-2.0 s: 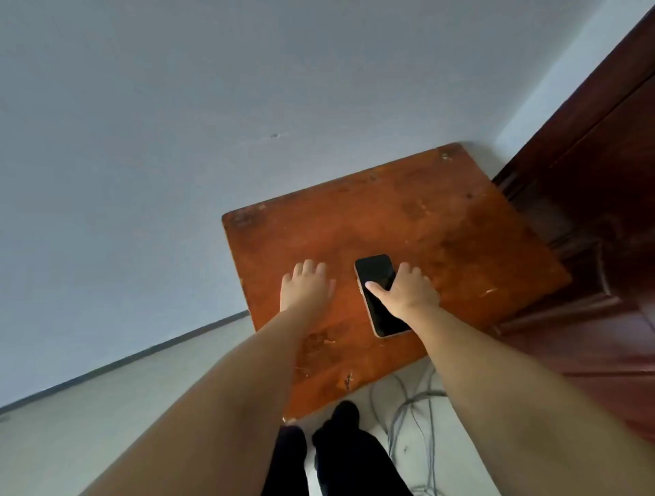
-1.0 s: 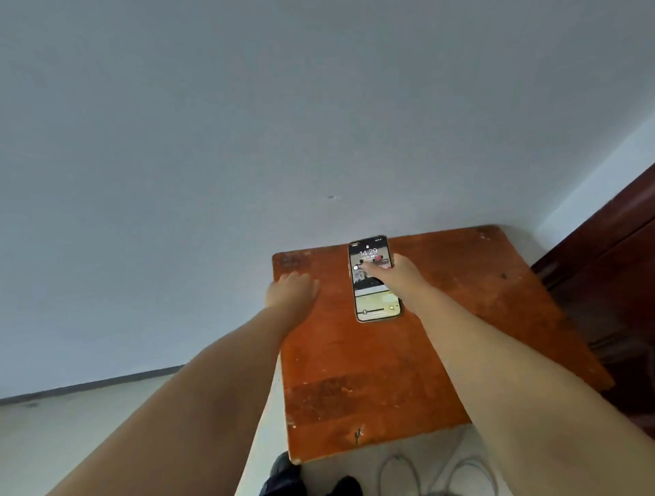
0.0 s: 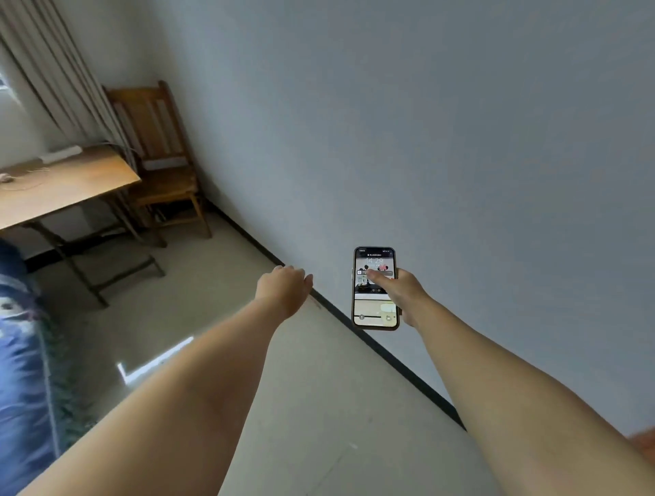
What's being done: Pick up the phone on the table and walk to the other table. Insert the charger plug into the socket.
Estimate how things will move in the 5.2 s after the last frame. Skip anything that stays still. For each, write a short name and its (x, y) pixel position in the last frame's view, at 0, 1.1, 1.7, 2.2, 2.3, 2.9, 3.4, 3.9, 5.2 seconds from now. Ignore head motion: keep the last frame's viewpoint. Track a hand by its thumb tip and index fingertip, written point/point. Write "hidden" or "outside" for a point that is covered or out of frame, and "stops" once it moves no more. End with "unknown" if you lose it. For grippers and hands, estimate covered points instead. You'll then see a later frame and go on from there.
smartphone: (376, 287) (104, 173) (48, 139) (43, 124) (47, 128) (69, 161) (74, 171) stops
white charger plug: hidden (9, 177) (9, 177) (9, 177) (9, 177) (9, 177) (9, 177) (9, 177) (22, 127)
white charging cable: hidden (37, 180) (37, 180) (37, 180) (37, 180) (37, 180) (37, 180) (37, 180) (2, 156)
left hand: (305, 272)/(297, 284) (44, 193)/(43, 208) outside (7, 138)/(7, 148) (11, 142)/(10, 152) (53, 175)/(52, 177) (58, 182)/(55, 182) (46, 178)/(42, 179) (49, 165)/(47, 173)
right hand: (364, 273)/(367, 275) (96, 171)/(104, 178) (40, 136)/(50, 144) (37, 124)/(44, 128) (42, 129)/(49, 133) (67, 164)/(72, 164) (71, 171)/(87, 173) (62, 162)/(80, 163) (26, 129)/(26, 134)

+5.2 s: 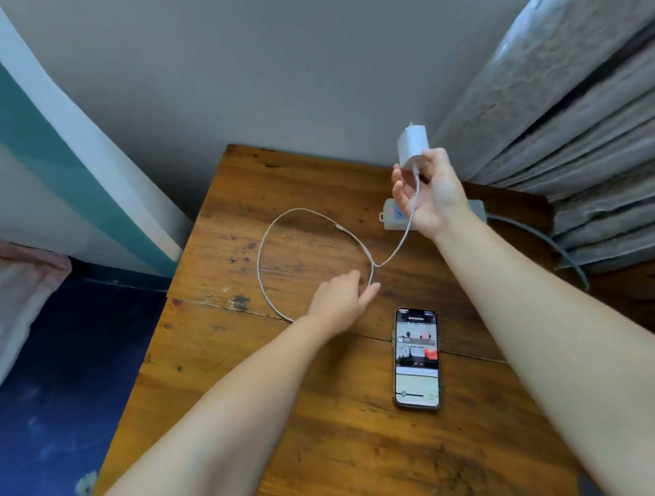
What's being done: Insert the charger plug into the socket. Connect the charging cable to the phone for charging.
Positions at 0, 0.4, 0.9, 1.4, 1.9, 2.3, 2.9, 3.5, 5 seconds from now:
smartphone: (417, 358) (417, 358) (417, 358) (417, 358) (417, 358) (417, 358) (417, 358) (424, 362) (351, 272)
white charger plug: (412, 145) (476, 152) (437, 205) (424, 203) (421, 205) (421, 208) (430, 203) stops
white charging cable: (302, 211) (300, 202) (314, 233) (315, 231) (313, 231) (315, 228) (353, 228) (308, 235) (370, 432)
left hand: (376, 285)/(358, 284) (333, 265)/(338, 276) (344, 254)/(355, 244) (358, 245)/(369, 246) (363, 251)/(372, 253) (367, 253)/(377, 256) (384, 271)/(384, 273) (386, 344)/(399, 347) (308, 248)/(366, 240)
right hand: (417, 155)/(401, 160) (480, 163)/(473, 164) (438, 217)/(434, 192) (427, 214)/(428, 194) (427, 213)/(427, 198) (425, 215)/(422, 196) (435, 212)/(419, 228) (470, 320)/(450, 314) (382, 325)/(364, 330)

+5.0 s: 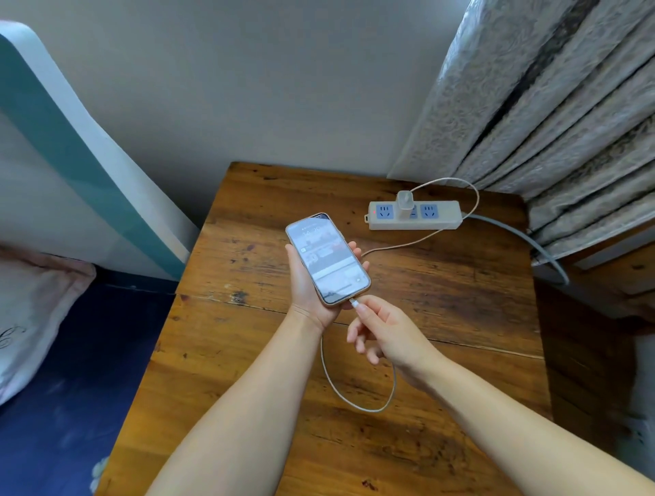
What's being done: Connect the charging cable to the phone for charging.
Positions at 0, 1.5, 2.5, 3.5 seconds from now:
smartphone: (327, 259) (355, 246) (352, 260) (338, 285)
white charging cable: (348, 402) (337, 399) (333, 390) (333, 390)
left hand: (292, 241)/(343, 233) (319, 224)/(355, 221) (308, 238)/(336, 237) (290, 250)/(310, 260)
right hand: (354, 303)/(340, 310) (370, 308)/(357, 296) (393, 287)/(376, 277) (375, 285)/(368, 285)

